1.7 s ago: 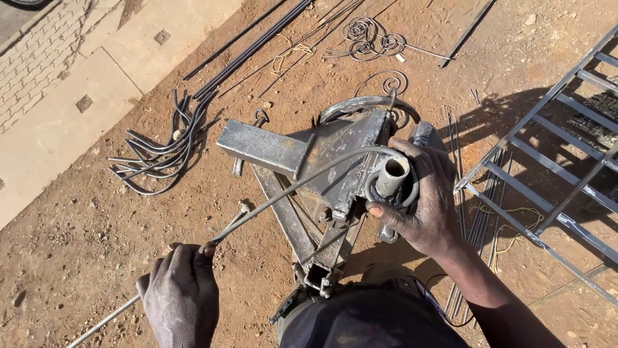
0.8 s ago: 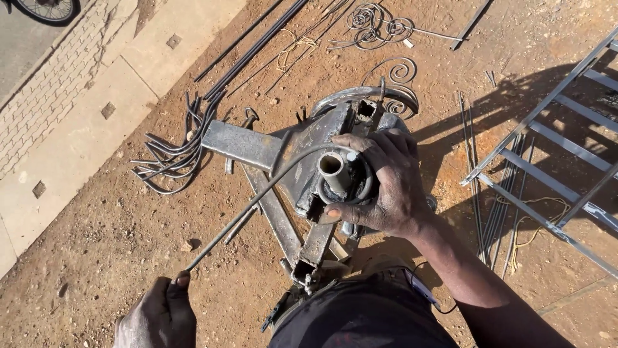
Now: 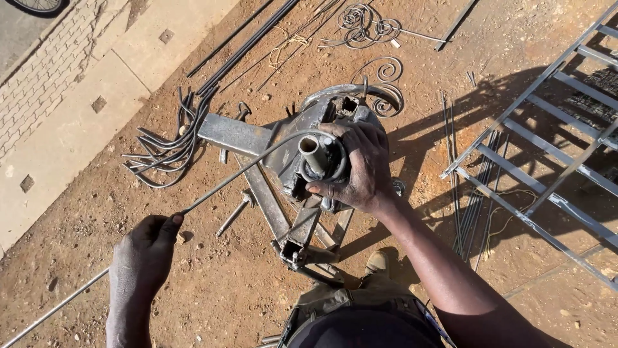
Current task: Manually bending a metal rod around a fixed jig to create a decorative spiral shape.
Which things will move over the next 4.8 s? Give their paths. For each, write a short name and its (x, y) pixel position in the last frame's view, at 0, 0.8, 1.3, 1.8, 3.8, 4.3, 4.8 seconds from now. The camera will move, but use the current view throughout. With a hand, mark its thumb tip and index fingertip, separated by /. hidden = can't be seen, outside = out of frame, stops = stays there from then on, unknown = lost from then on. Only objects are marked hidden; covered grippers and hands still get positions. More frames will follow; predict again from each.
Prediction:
long metal rod with a spiral end: (232, 178) (221, 200) (229, 198) (234, 194) (286, 237) (296, 244) (290, 244)
left hand: (178, 216)/(176, 236) (146, 269)/(141, 287) (134, 262)/(144, 288) (155, 254)/(152, 269) unknown
right hand: (308, 187)/(322, 133) (329, 123)/(322, 119) (328, 135)/(315, 137) (326, 126)/(320, 131) (303, 130)/(299, 141) (308, 129)/(304, 141) (239, 139)/(248, 175)

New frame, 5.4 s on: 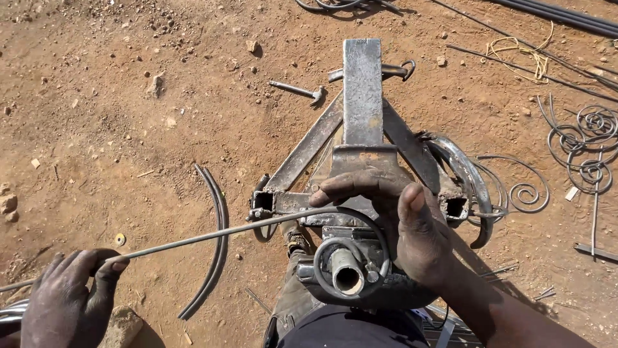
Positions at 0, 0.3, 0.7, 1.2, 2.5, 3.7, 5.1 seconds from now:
long metal rod with a spiral end: (251, 227) (244, 228) (234, 226) (205, 250) (281, 303) (288, 309) (270, 317)
left hand: (121, 264)/(116, 258) (121, 255)/(115, 258) (101, 254)/(94, 261) (103, 289)/(92, 302) outside outside outside
right hand: (413, 188)/(326, 192) (390, 328)/(326, 286) (322, 331)/(326, 300) (323, 330)/(339, 296) (336, 314)/(355, 272) (300, 219)/(297, 216) (297, 180)/(299, 196)

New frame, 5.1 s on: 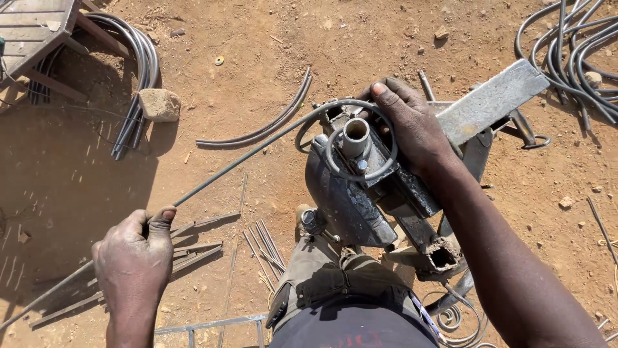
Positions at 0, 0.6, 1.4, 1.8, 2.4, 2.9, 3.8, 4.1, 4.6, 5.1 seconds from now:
long metal rod with a spiral end: (266, 145) (233, 162) (239, 155) (251, 146) (231, 155) (232, 152) (247, 193) (261, 197) (284, 205) (284, 195)
left hand: (168, 209)/(156, 239) (171, 198)/(164, 223) (179, 203)/(157, 223) (178, 206)/(161, 223) (173, 179)/(154, 203) (141, 203)/(129, 221) (147, 331)/(153, 322) (203, 341)/outside outside outside
right hand: (374, 86)/(362, 102) (327, 152)/(327, 129) (336, 138)/(347, 135) (337, 136)/(349, 135) (325, 138)/(348, 150) (331, 158)/(346, 147) (327, 152)/(344, 146) (331, 142)/(344, 136) (341, 135)/(341, 126) (344, 66)/(319, 88)

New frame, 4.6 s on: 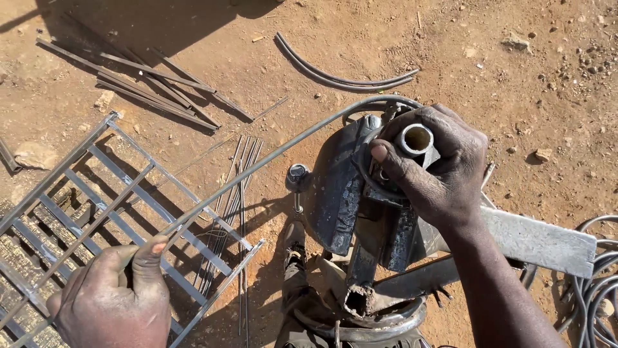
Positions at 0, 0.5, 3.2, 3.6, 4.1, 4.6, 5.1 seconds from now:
long metal rod with a spiral end: (285, 148) (293, 140) (287, 102) (274, 117) (294, 109) (272, 125) (289, 148)
left hand: (164, 241)/(148, 254) (162, 239)/(142, 256) (142, 145)/(136, 166) (129, 156)/(127, 171) (134, 169)/(133, 148) (102, 197)/(73, 199) (128, 284)/(108, 310)
right hand: (385, 142)/(393, 136) (453, 91)/(411, 87) (422, 110)/(405, 88) (435, 125)/(413, 98) (434, 123)/(412, 94) (434, 119)/(415, 89) (436, 111)/(411, 86)

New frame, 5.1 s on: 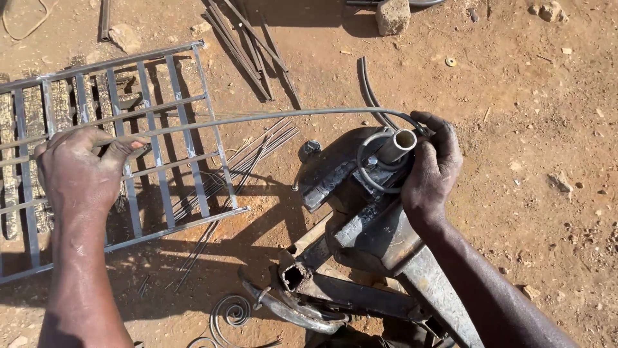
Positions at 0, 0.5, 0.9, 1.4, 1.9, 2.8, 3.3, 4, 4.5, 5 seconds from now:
long metal rod with a spiral end: (309, 112) (323, 130) (321, 134) (307, 154) (316, 139) (312, 124) (307, 138) (305, 156) (307, 146) (318, 146)
left hand: (145, 138)/(121, 147) (144, 274)/(151, 286) (179, 260)/(166, 305) (192, 307)/(187, 316) (177, 309)/(171, 293) (136, 246)/(125, 232) (138, 273)/(121, 306) outside outside outside
right hand: (422, 146)/(415, 118) (419, 133)/(415, 108) (366, 106)/(358, 88) (345, 121)/(346, 123) (346, 118)/(353, 123) (345, 117)/(349, 117) (343, 122)/(359, 122) (340, 121)/(378, 115) (351, 91)/(353, 116) (370, 85)/(364, 115)

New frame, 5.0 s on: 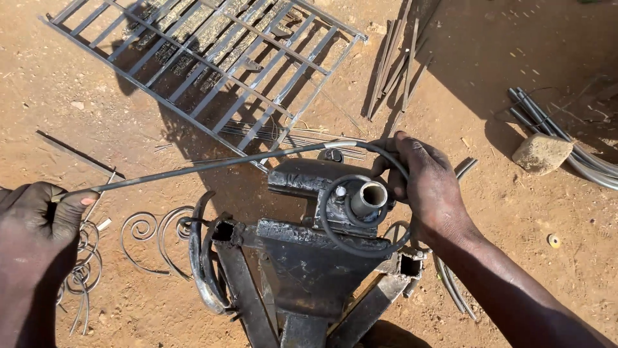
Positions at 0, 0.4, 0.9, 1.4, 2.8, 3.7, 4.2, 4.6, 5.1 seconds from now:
long metal rod with a spiral end: (319, 147) (310, 148) (298, 156) (297, 165) (283, 190) (306, 160) (292, 162) (277, 174) (258, 178)
left hand: (89, 189)/(60, 211) (92, 203)/(61, 221) (78, 253)/(39, 276) (102, 311)/(84, 335) outside outside (146, 324)/outside (120, 301)/(118, 328) (129, 307)/(125, 309)
right hand: (401, 139)/(372, 157) (391, 139)/(379, 150) (338, 155)/(331, 158) (328, 153)/(335, 163) (311, 157)/(332, 158) (374, 122)/(354, 117) (396, 214)/(357, 176) (362, 226)/(344, 194) (320, 189)/(307, 179)

